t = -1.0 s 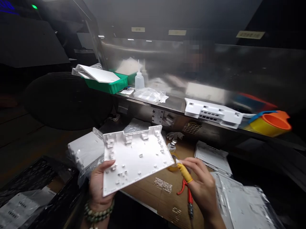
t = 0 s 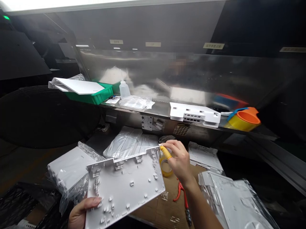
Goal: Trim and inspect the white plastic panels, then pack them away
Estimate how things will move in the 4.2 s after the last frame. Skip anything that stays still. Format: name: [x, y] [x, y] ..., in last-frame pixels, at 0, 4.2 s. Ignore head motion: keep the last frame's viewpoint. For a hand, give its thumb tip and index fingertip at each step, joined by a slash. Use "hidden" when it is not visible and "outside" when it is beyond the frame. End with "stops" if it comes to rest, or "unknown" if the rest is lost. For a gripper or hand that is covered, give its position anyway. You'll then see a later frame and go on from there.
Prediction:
red air blow gun: [184, 195] [180, 181]
right hand: [166, 149]/[162, 147] [176, 179]/[178, 177]

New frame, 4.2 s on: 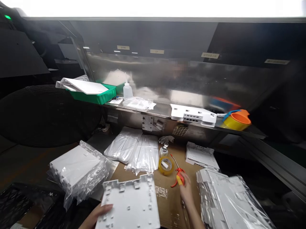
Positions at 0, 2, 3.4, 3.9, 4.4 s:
white plastic panel: hidden hidden [154, 193] [170, 191] [184, 189]
clear plastic bag: [145, 155] [148, 153] [162, 165] [158, 175] [158, 174]

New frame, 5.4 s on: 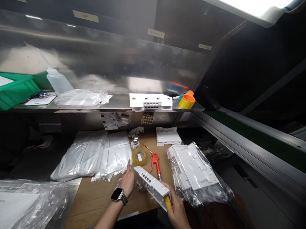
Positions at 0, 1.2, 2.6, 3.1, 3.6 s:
white plastic panel: [152, 185] [196, 163] stops
white plastic panel: hidden hidden [293, 149] [142, 163] [116, 174]
clear plastic bag: [142, 181] [201, 176] [201, 169] stops
left hand: [129, 180]/[134, 165] [192, 191]/[195, 177] unknown
right hand: [170, 199]/[164, 182] [210, 177]/[206, 167] outside [186, 163]/[180, 153] [161, 159]/[157, 150]

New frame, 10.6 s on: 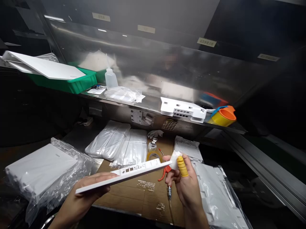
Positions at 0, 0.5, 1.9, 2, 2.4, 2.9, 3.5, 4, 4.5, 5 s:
white plastic panel: [125, 176] [129, 178] [132, 164] [132, 164] [129, 165] [115, 170] [111, 181] [116, 192] [122, 184] [118, 177]
small white wipe: [175, 159] [177, 163] [128, 191] [113, 200] [99, 211] [161, 172] [162, 159] [154, 155] [130, 166] [139, 161]
left hand: [109, 184]/[105, 178] [115, 188]/[119, 183] [119, 161]/[131, 152] [121, 162]/[131, 150] [119, 163]/[125, 147] [83, 179]/[97, 154] [84, 188]/[81, 170] [99, 199]/[92, 166] [127, 189]/[125, 166] [121, 187]/[127, 165]
right hand: [180, 158]/[176, 157] [180, 161]/[174, 161] [139, 193]/[131, 187] [126, 202]/[116, 197] [114, 214]/[102, 208] [169, 177]/[163, 172] [168, 163]/[161, 159] [162, 158]/[157, 156] [139, 172]/[133, 166] [142, 167]/[138, 164]

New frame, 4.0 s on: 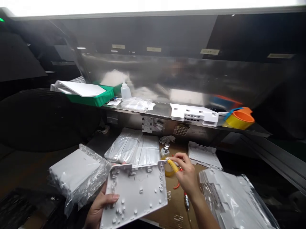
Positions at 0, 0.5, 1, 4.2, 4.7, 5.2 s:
white plastic panel: [135, 193] [141, 186] [137, 179] [118, 226] [173, 192] [202, 193]
red air blow gun: [182, 181] [182, 181] [182, 181] [187, 185] [186, 182] [184, 179]
small white wipe: [168, 159] [148, 168] [155, 164] hidden hidden hidden
clear plastic bag: [147, 151] [147, 151] [147, 151] [147, 151] [147, 151] [155, 149]
left hand: [123, 197]/[114, 168] [145, 191]/[142, 169] [140, 190]/[144, 168] outside/[111, 222] [150, 171]/[151, 173] [150, 168]/[150, 164]
right hand: [176, 163]/[171, 160] [156, 174]/[151, 168] [158, 170]/[154, 167] [186, 185]/[189, 183] [198, 196]/[191, 190] [236, 214]/[228, 204]

